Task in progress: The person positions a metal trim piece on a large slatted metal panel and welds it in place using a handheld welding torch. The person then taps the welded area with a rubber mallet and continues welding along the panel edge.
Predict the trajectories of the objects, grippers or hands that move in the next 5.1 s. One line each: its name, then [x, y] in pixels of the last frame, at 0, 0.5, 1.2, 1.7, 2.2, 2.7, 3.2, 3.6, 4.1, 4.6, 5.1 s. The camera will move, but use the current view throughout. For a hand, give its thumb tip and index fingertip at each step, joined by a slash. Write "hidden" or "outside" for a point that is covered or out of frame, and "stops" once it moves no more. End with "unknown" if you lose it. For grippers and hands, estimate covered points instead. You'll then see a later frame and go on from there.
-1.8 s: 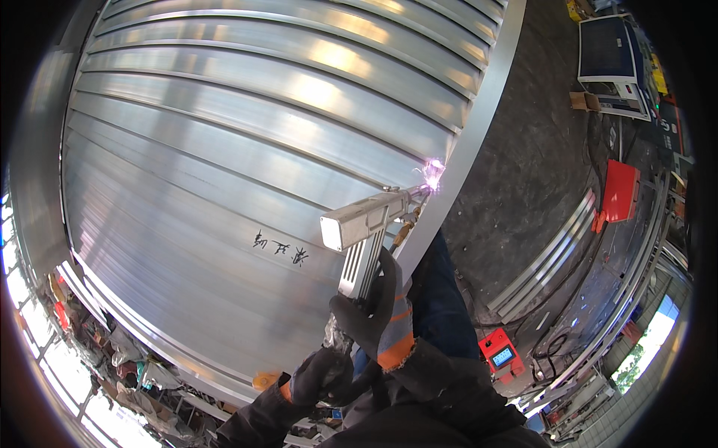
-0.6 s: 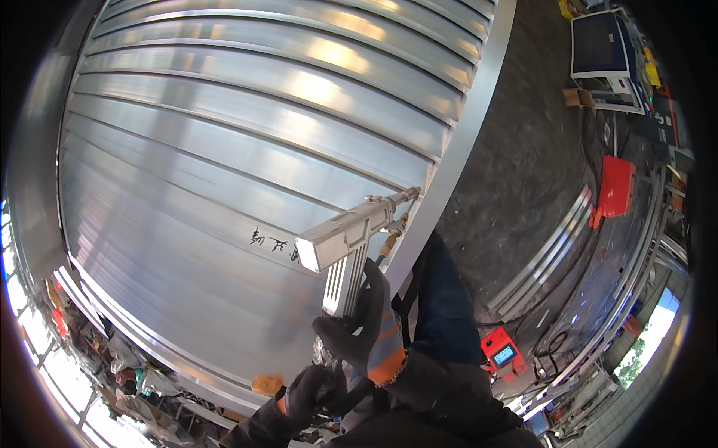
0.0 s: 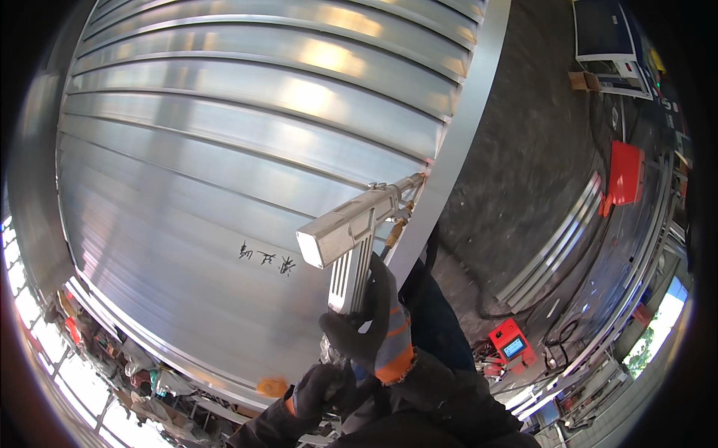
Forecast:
silver handheld laser welding torch: [355, 227] [355, 231] [351, 239] [352, 235] [353, 237] [352, 238] [347, 239] [350, 234] [353, 234] [344, 245] [363, 254]
left hand: [333, 371]/[339, 396] [335, 373]/[343, 403] [333, 381]/[345, 399] [334, 378]/[346, 401] [336, 377]/[344, 404] [336, 380]/[346, 404] [331, 381]/[344, 399] [334, 376]/[347, 398] [338, 377]/[351, 400] [337, 392]/[343, 404] [364, 389]/[381, 375]
right hand: [326, 321]/[368, 253] [328, 326]/[371, 257] [327, 336]/[366, 265] [326, 331]/[366, 261] [328, 332]/[367, 263] [327, 332]/[369, 263] [324, 339]/[367, 266] [328, 329]/[366, 260] [333, 330]/[365, 263] [323, 343]/[363, 273] [353, 346]/[368, 310]

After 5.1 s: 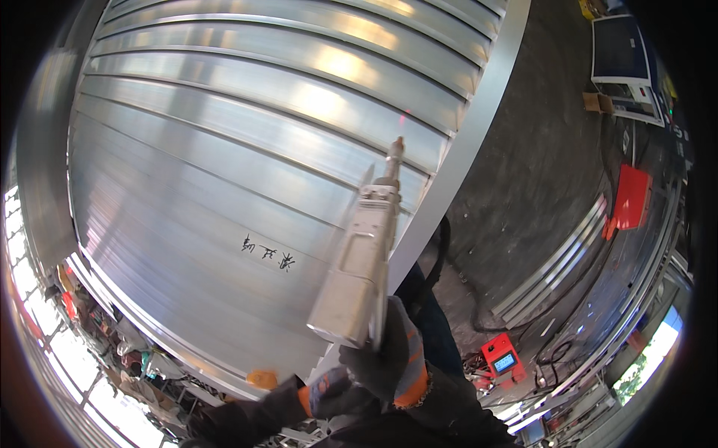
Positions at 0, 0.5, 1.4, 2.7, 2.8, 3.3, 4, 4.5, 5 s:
silver handheld laser welding torch: [362, 255] [373, 287] [382, 278] [452, 273] [448, 274] [465, 270] [465, 260] [448, 260] [359, 273]
left hand: [351, 387]/[369, 375] [257, 184]/[248, 160] [238, 57]/[216, 44] [295, 187]/[276, 159] [294, 187]/[275, 159] [293, 187]/[275, 159] [298, 188]/[278, 159] [378, 359]/[379, 330] [322, 380]/[331, 379]
right hand: [344, 342]/[361, 309] [364, 350]/[381, 332] [352, 338]/[381, 296] [446, 317]/[426, 305] [450, 312]/[425, 307] [456, 323]/[434, 320] [457, 314]/[434, 315] [419, 324]/[400, 313] [319, 340]/[340, 291]

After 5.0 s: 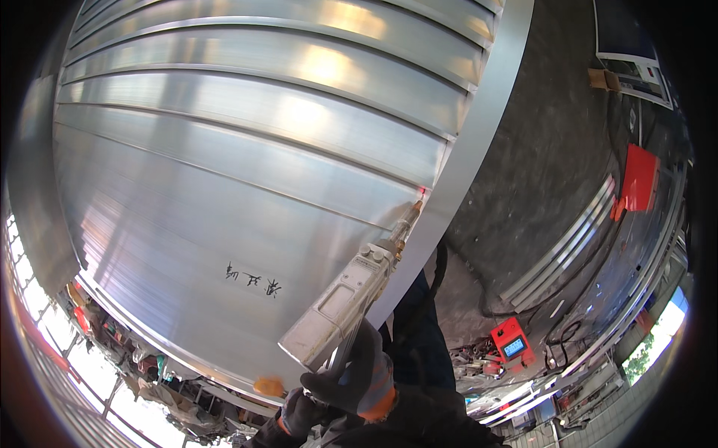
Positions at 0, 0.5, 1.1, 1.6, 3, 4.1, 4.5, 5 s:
silver handheld laser welding torch: [353, 289] [344, 296] [344, 295] [347, 295] [347, 295] [336, 308] [344, 300] [330, 300]
left hand: [323, 394]/[333, 390] [319, 388]/[329, 384] [320, 391]/[330, 385] [324, 392]/[334, 385] [330, 398]/[338, 387] [338, 395]/[345, 381] [335, 396]/[343, 381] [304, 409]/[318, 389]
right hand: [310, 374]/[330, 319] [303, 374]/[314, 328] [308, 377]/[317, 329] [308, 373]/[322, 320] [314, 380]/[322, 334] [308, 389]/[321, 341] [304, 386]/[337, 324] [289, 386]/[328, 329]

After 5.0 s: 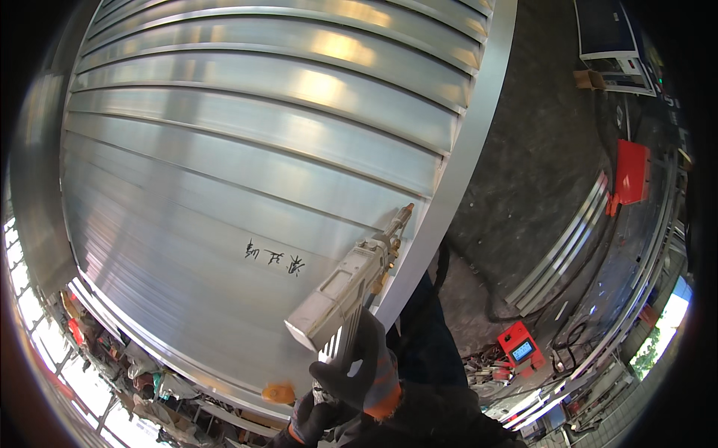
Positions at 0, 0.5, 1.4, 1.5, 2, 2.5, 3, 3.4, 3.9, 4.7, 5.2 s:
silver handheld laser welding torch: [352, 280] [350, 259] [357, 254] [357, 253] [355, 257] [351, 266] [348, 273] [346, 279] [345, 286] [327, 293] [331, 275]
left hand: [325, 402]/[337, 383] [316, 392]/[333, 390] [326, 392]/[341, 391] [326, 392]/[340, 392] [324, 393]/[338, 394] [323, 399]/[337, 398] [319, 402]/[333, 404] [320, 404]/[332, 408] [319, 407]/[332, 409] [317, 412]/[334, 417] [324, 417]/[324, 407]
right hand: [314, 369]/[353, 305] [313, 347]/[351, 284] [334, 339]/[363, 281] [333, 339]/[364, 281] [327, 346]/[362, 285] [320, 353]/[359, 291] [319, 361]/[353, 301] [315, 366]/[350, 305] [312, 371]/[350, 312] [307, 386]/[343, 324] [305, 362]/[340, 307]

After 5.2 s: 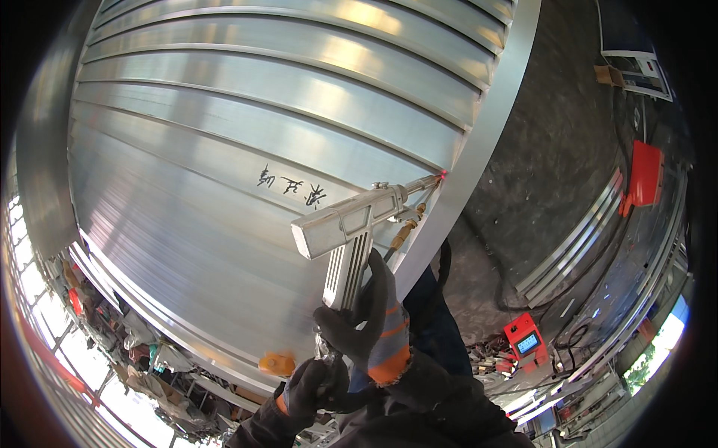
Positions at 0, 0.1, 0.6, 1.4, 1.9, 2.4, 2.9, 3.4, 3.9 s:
silver handheld laser welding torch: [355, 222] [357, 221] [357, 220] [352, 232] [348, 241] [345, 246] [344, 250] [336, 254] [347, 249]
left hand: [330, 391]/[332, 379] [330, 393]/[333, 377] [313, 365]/[335, 381] [320, 385]/[329, 380] [316, 377]/[324, 397] [318, 391]/[325, 389] [318, 402]/[324, 389] [320, 402]/[322, 387] [315, 376]/[330, 392]
right hand: [321, 314]/[367, 251] [323, 313]/[366, 250] [323, 311]/[368, 250] [317, 325]/[361, 262] [315, 332]/[357, 271] [310, 339]/[351, 279] [309, 343]/[352, 285] [306, 347]/[345, 290] [319, 334]/[352, 282]

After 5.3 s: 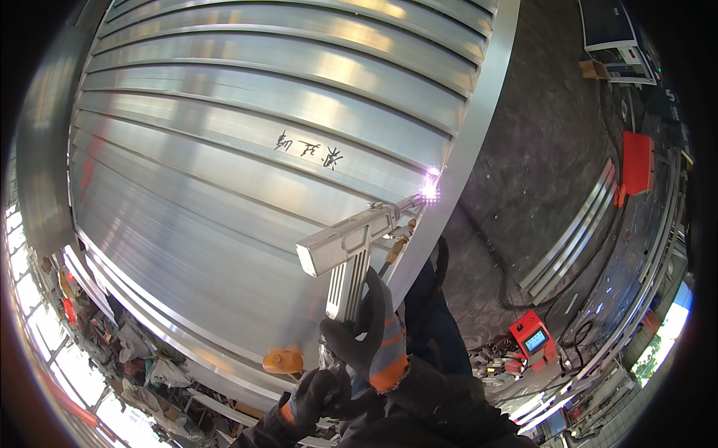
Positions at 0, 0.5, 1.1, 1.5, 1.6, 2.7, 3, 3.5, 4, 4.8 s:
silver handheld laser welding torch: [353, 239] [351, 246] [348, 251] [343, 258] [341, 259] [349, 249] [348, 252] [344, 260] [341, 266] [339, 274]
left hand: [323, 376]/[337, 393] [322, 378]/[336, 396] [327, 386]/[338, 394] [326, 394]/[326, 402] [328, 398]/[327, 399] [320, 374]/[334, 391] [322, 385]/[332, 387] [318, 386]/[333, 394] [316, 388]/[332, 398] [319, 398]/[331, 396]
right hand: [327, 326]/[364, 267] [325, 334]/[361, 277] [322, 340]/[360, 285] [317, 348]/[354, 289] [316, 346]/[351, 288] [324, 330]/[352, 279] [321, 334]/[352, 284] [319, 341]/[353, 291] [316, 347]/[352, 296] [314, 356]/[348, 305]

